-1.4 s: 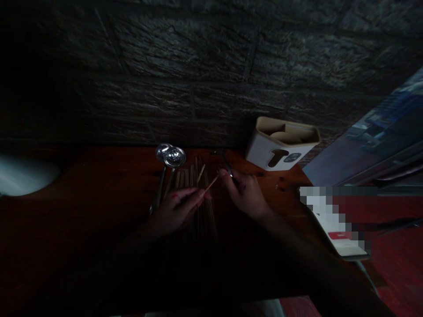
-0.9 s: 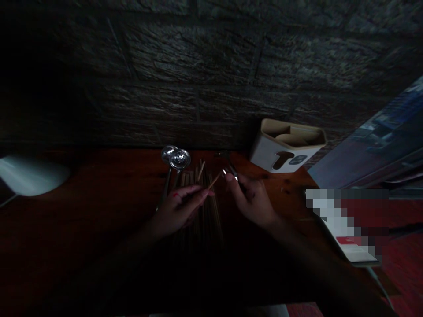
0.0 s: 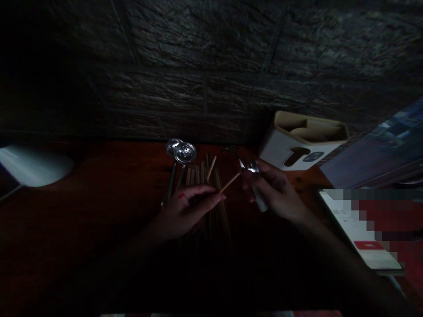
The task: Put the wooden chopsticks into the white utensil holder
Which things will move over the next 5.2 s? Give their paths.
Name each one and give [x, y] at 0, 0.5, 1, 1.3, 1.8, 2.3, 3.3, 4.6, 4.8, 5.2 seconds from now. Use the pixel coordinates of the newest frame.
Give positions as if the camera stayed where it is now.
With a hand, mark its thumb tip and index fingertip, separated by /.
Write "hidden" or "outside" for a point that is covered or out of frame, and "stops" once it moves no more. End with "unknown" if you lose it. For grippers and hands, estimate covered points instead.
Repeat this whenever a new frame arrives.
metal fork: [253, 173] [247, 181] [247, 178] [249, 178] [254, 173] [251, 176] [246, 171] [253, 167] [244, 172] [238, 180]
right hand: [245, 172]/[240, 175] [240, 182]/[225, 170] [238, 181]/[228, 165] [237, 182]/[230, 164] [242, 172]/[236, 164] [244, 168]/[245, 154] [240, 175]/[241, 161] [243, 169]/[245, 162] [237, 176]/[239, 166] [230, 186]/[231, 173]

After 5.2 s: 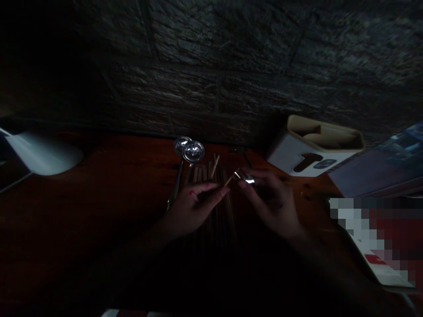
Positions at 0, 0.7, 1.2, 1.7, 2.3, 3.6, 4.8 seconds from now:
metal fork: [250, 181] [254, 175] [257, 175] [250, 178] [253, 176] [257, 172] [248, 180]
right hand: [242, 187]/[243, 174] [246, 179]/[249, 167] [246, 181]/[250, 168] [244, 182]/[245, 170] [243, 183]/[246, 171] [251, 178]/[253, 164] [245, 183]/[243, 171]

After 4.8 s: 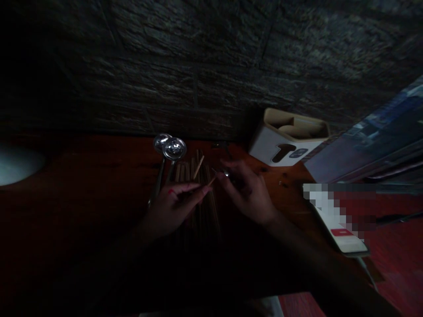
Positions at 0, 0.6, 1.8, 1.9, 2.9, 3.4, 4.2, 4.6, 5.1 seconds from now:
metal fork: [227, 174] [241, 167] [236, 171] stops
right hand: [223, 177]/[222, 166] [232, 169]/[231, 158] [226, 179]/[222, 158] [224, 180]/[222, 158] [226, 183]/[222, 159] [225, 182]/[222, 157] [226, 181]/[221, 157] [227, 180]/[223, 156] [227, 182]/[221, 159]

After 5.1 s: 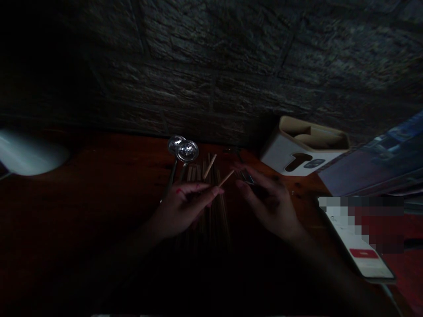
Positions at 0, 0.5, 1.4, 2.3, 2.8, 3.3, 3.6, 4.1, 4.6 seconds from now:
metal fork: [249, 180] [252, 178] [248, 182] [259, 177] [249, 182] [256, 174] [249, 182] [262, 172] [251, 180]
right hand: [241, 189]/[237, 165] [240, 182]/[234, 179] [237, 188]/[229, 179] [251, 177]/[237, 172] [240, 188]/[230, 180] [246, 180]/[238, 175] [240, 188]/[230, 181] [250, 173]/[244, 175] [242, 184]/[235, 181]

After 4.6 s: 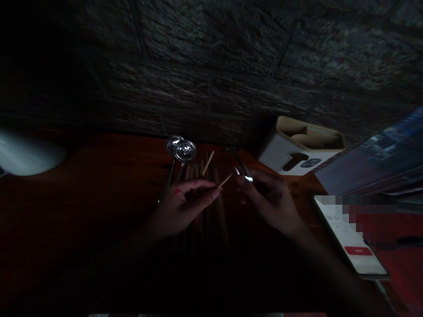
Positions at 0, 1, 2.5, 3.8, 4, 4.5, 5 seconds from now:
metal fork: [249, 179] [248, 180] [255, 172] [250, 180] [253, 175] [254, 174] [250, 178]
left hand: [218, 193]/[218, 189] [219, 194]/[221, 189] [215, 187]/[223, 192] [216, 192]/[222, 192] [215, 191]/[222, 194] stops
right hand: [239, 183]/[233, 180] [238, 183]/[230, 177] [244, 174]/[238, 167] [239, 185]/[232, 176] [244, 175]/[238, 171] [245, 173]/[239, 168] [238, 182]/[231, 179]

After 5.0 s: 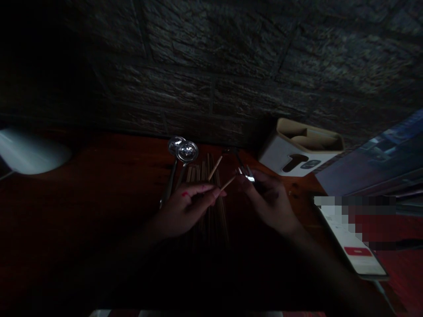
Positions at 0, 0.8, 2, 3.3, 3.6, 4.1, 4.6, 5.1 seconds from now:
pair of wooden chopsticks: [213, 187] [214, 187] [215, 188] [207, 168] [218, 153] [204, 190] [210, 201] [211, 193]
metal fork: [251, 179] [253, 176] [255, 175] [259, 175] [271, 163] [256, 165] [237, 179] [246, 175]
left hand: [218, 191]/[223, 196] [218, 191]/[223, 196] [220, 194]/[224, 196] [217, 168]/[220, 167] [245, 116]/[252, 115] [221, 171]/[223, 173] [221, 185]/[224, 207] [223, 184]/[220, 204]
right hand: [239, 182]/[232, 179] [245, 177]/[238, 175] [244, 175]/[238, 170] [250, 170]/[242, 176] [268, 159]/[251, 161] [253, 170]/[243, 177] [235, 187]/[228, 198] [243, 181]/[239, 195]

